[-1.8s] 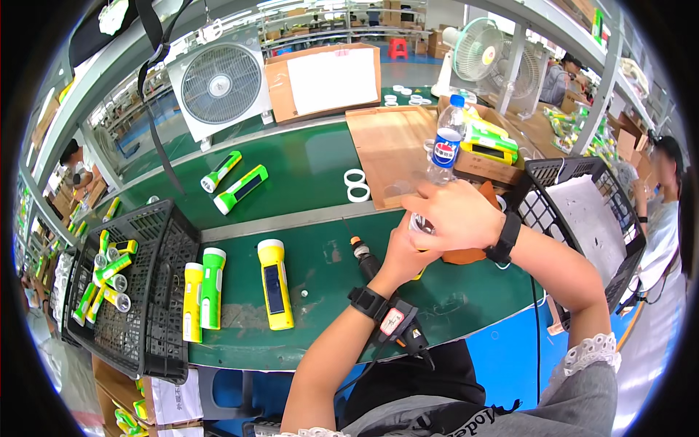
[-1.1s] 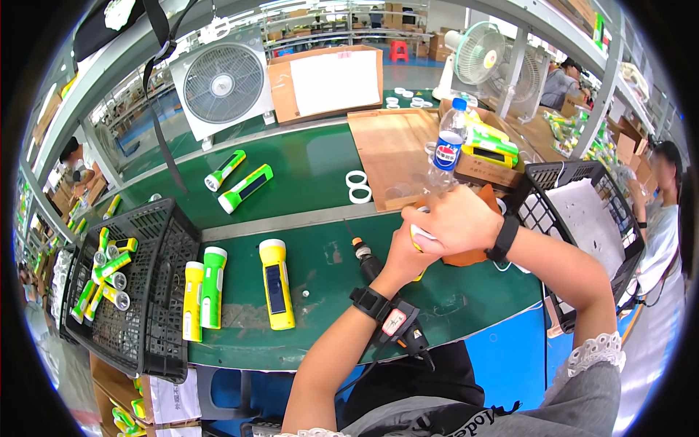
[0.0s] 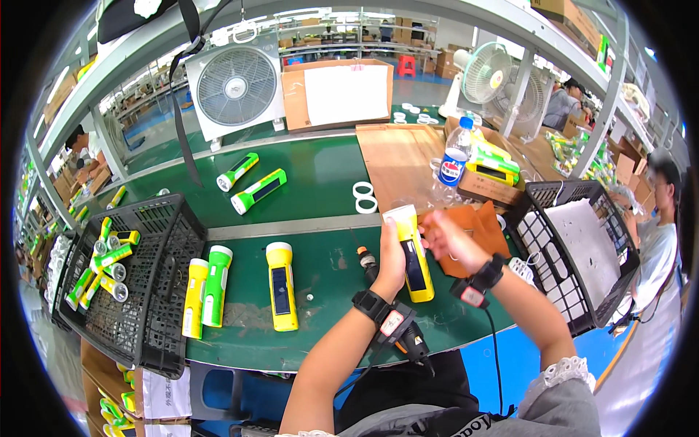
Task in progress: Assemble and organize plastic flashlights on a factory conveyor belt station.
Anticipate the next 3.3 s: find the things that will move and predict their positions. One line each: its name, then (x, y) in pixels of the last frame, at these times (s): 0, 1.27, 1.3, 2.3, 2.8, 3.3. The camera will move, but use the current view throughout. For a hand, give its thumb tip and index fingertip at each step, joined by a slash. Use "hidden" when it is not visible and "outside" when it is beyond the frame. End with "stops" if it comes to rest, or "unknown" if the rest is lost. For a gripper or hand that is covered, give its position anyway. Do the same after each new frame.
green and yellow flashlight with white rim: (410, 252) (422, 262) (423, 263) (419, 255) stops
left hand: (393, 216)/(407, 218) (439, 262)/(433, 243) (440, 263)/(435, 243) (438, 257)/(432, 238) stops
right hand: (434, 214)/(425, 228) (415, 261)/(412, 247) (417, 263)/(412, 248) (422, 252)/(414, 229) (435, 255)/(420, 230) (432, 255)/(418, 222)

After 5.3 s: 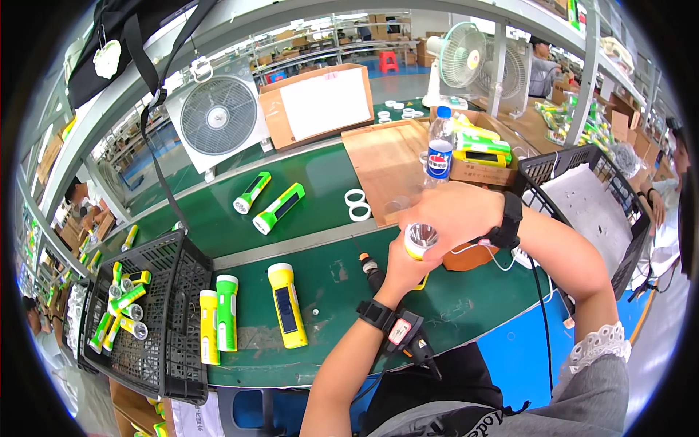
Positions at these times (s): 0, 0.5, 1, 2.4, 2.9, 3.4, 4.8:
right hand: (429, 259)/(410, 229) (429, 257)/(412, 230) (428, 257)/(414, 230) (411, 241)/(409, 230) (426, 260)/(417, 247) (408, 247)/(408, 236) (421, 259)/(410, 254)

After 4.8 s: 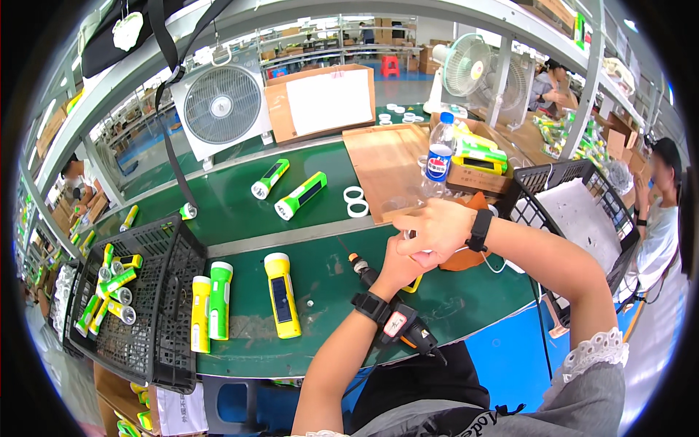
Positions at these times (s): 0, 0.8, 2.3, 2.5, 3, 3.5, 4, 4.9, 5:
green and yellow flashlight with white rim: (413, 260) (393, 230) (415, 244) (416, 245) stops
left hand: (437, 257)/(430, 238) (387, 221)/(385, 216) (435, 249)/(430, 229) (439, 252)/(435, 228) (442, 256)/(438, 233) (443, 256)/(441, 235) (442, 256)/(437, 233) (443, 252)/(434, 230) (442, 252)/(433, 229)
right hand: (419, 254)/(409, 248) (400, 258)/(413, 230) (434, 237)/(406, 213) (437, 239)/(409, 216) (434, 245)/(421, 220) (438, 245)/(422, 224) (424, 250)/(417, 230) (427, 241)/(420, 227) (421, 239)/(414, 226)

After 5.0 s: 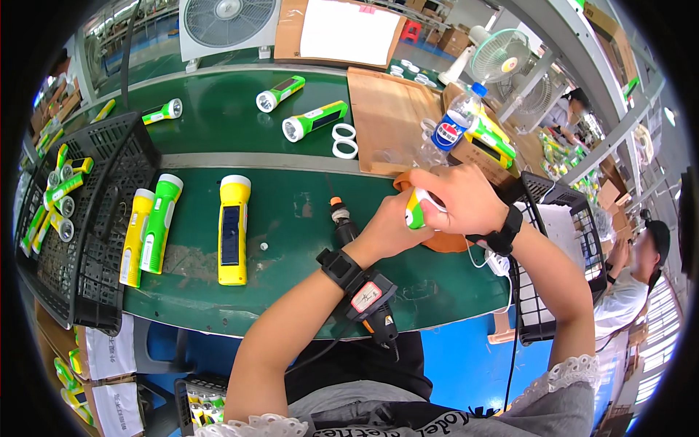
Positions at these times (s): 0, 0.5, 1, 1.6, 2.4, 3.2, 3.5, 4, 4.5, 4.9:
green and yellow flashlight with white rim: (414, 215) (392, 204) (382, 206) (381, 205) (392, 187) (402, 189) (381, 196) (384, 212) (404, 225) (406, 219)
left hand: (435, 228)/(433, 199) (401, 179)/(404, 176) (393, 182)/(390, 182) (387, 180)/(386, 182) (399, 183)/(375, 143) (402, 189)/(377, 146) (397, 192)/(387, 174) (411, 219)/(401, 186) (419, 234)/(421, 203) (423, 226)/(421, 199)
right hand: (423, 207)/(419, 189) (408, 180)/(409, 166) (381, 215)/(394, 175) (381, 216)/(395, 173) (405, 198)/(393, 173) (420, 187)/(397, 173) (407, 214)/(413, 173) (386, 204)/(401, 190) (412, 231)/(415, 194) (408, 217)/(417, 185)

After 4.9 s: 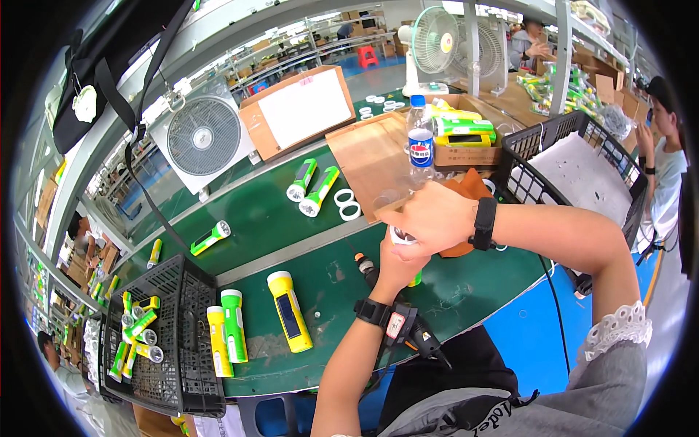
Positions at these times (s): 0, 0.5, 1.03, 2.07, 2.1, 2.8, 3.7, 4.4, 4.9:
right hand: (401, 250)/(398, 220) (416, 248)/(398, 220) (417, 245)/(395, 226) (415, 249)/(396, 223) (414, 250)/(395, 222) (413, 251)/(398, 229) (412, 255)/(396, 244) (392, 246)/(389, 226) (418, 255)/(406, 247)

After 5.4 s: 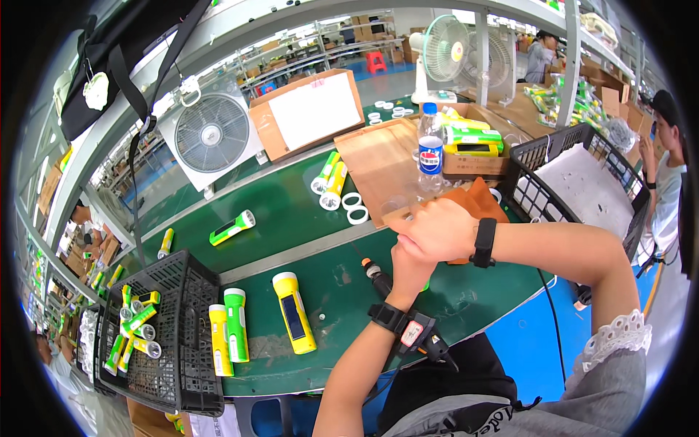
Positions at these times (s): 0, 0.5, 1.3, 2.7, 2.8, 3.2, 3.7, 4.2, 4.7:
green and yellow flashlight with white rim: (415, 255) (416, 253) (421, 260) (418, 259) (418, 258) (422, 255) (469, 125) (465, 116) (465, 116)
left hand: (439, 244)/(431, 236) (443, 247)/(429, 229) (447, 254)/(436, 236) (381, 230)/(405, 219) (377, 231)/(403, 220) (392, 230)/(403, 216) (408, 239)/(414, 243) stops
right hand: (405, 244)/(406, 231) (410, 251)/(413, 229) (419, 259)/(416, 243) (429, 265)/(416, 269) (430, 264)/(415, 269) (431, 265)/(415, 267) (477, 142)/(480, 119) (451, 153)/(448, 136) (338, 207)/(326, 207)

